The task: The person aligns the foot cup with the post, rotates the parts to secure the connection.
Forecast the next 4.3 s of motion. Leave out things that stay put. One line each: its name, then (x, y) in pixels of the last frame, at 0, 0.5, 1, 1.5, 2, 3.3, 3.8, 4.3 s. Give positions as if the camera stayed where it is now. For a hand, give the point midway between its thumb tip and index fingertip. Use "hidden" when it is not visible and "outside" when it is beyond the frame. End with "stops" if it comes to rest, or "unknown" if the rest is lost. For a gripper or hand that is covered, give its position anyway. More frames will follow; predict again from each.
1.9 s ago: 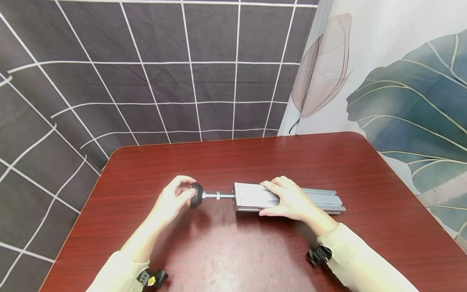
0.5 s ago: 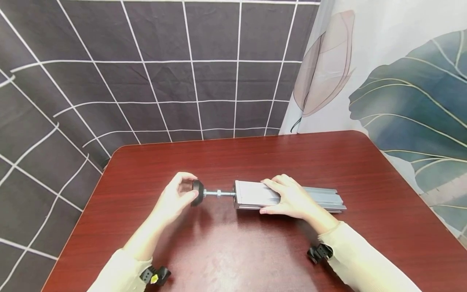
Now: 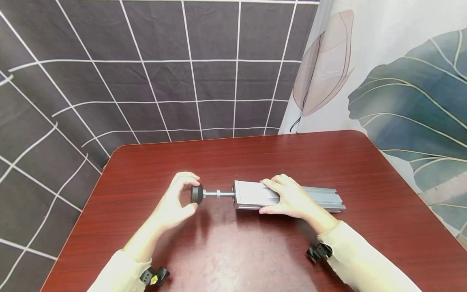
left hand: (199, 194) (195, 184) (198, 191) (195, 185) (198, 190) (197, 194) (196, 185) (199, 195)

